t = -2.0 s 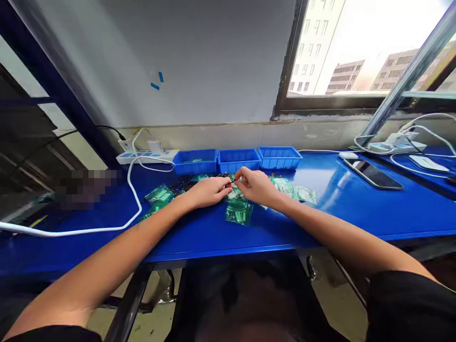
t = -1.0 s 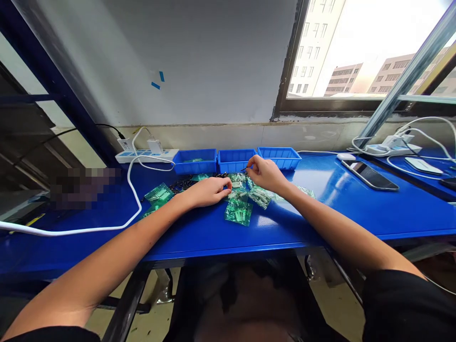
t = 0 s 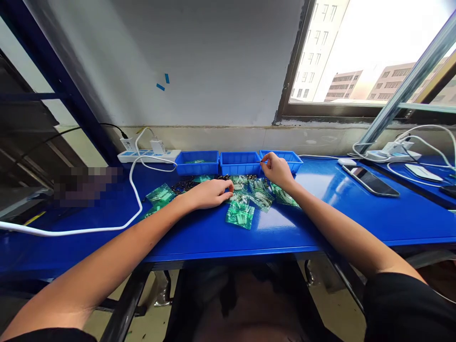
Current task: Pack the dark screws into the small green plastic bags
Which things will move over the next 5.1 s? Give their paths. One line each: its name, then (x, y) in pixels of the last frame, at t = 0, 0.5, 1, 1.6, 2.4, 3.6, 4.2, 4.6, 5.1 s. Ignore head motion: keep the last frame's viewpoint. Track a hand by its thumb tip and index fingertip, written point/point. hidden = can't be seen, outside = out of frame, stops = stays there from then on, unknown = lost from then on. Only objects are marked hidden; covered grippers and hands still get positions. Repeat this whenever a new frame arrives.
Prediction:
left hand: (232, 194)/(230, 196) (232, 194)/(230, 196) (232, 195)/(230, 196) (232, 194)/(230, 196) (222, 190)/(222, 189) (232, 185)/(237, 187) (236, 188)/(229, 192) (234, 194)/(228, 200) (224, 185)/(222, 188)
right hand: (262, 164)/(261, 163) (247, 178)/(246, 175) (239, 191)/(236, 184) (239, 191)/(236, 184) (239, 191)/(235, 184) (234, 191)/(236, 192) (236, 189)/(236, 195) stops

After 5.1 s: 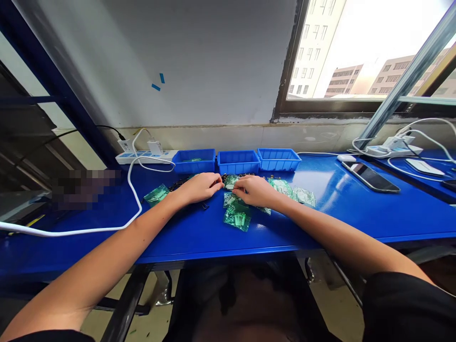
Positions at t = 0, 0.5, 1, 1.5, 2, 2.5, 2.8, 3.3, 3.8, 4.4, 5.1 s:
left hand: (222, 184)/(221, 187) (252, 217)/(261, 215) (254, 225)/(259, 223) (252, 226)/(257, 224) (247, 221)/(253, 221) (246, 215)/(249, 219) (243, 213)/(247, 217) (243, 211)/(246, 216) (241, 211)/(243, 218) (229, 184)/(232, 185) (230, 188)/(227, 195)
right hand: (233, 191)/(233, 195) (239, 208)/(241, 208) (241, 204)/(242, 208) (238, 199)/(230, 206) (243, 198)/(240, 209) (236, 196)/(232, 204) (237, 196)/(240, 203) (237, 196)/(245, 201) (236, 195)/(243, 201) (239, 180)/(237, 187) (234, 187)/(231, 191)

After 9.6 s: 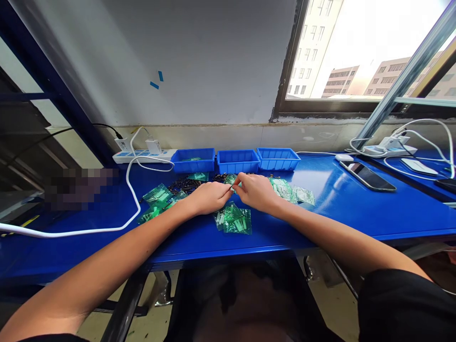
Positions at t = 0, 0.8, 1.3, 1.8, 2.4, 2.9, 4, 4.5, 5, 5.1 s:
left hand: (233, 191)/(225, 199) (233, 192)/(225, 200) (233, 192)/(226, 201) (233, 193)/(227, 201) (232, 194)/(225, 202) (233, 193)/(225, 202) (235, 198)/(229, 203) (235, 199)/(234, 196) (234, 198)/(233, 196) (233, 196)/(234, 191)

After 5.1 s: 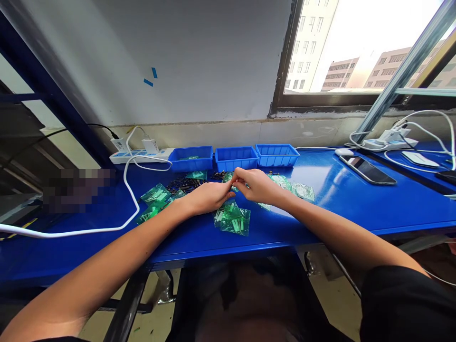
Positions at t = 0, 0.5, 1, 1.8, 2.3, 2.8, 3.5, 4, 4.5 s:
left hand: (232, 194)/(233, 189) (233, 196)/(230, 197) (232, 193)/(227, 197) (234, 185)/(228, 187) (232, 186)/(225, 191) (230, 184)/(224, 190) (229, 185)/(225, 192) stops

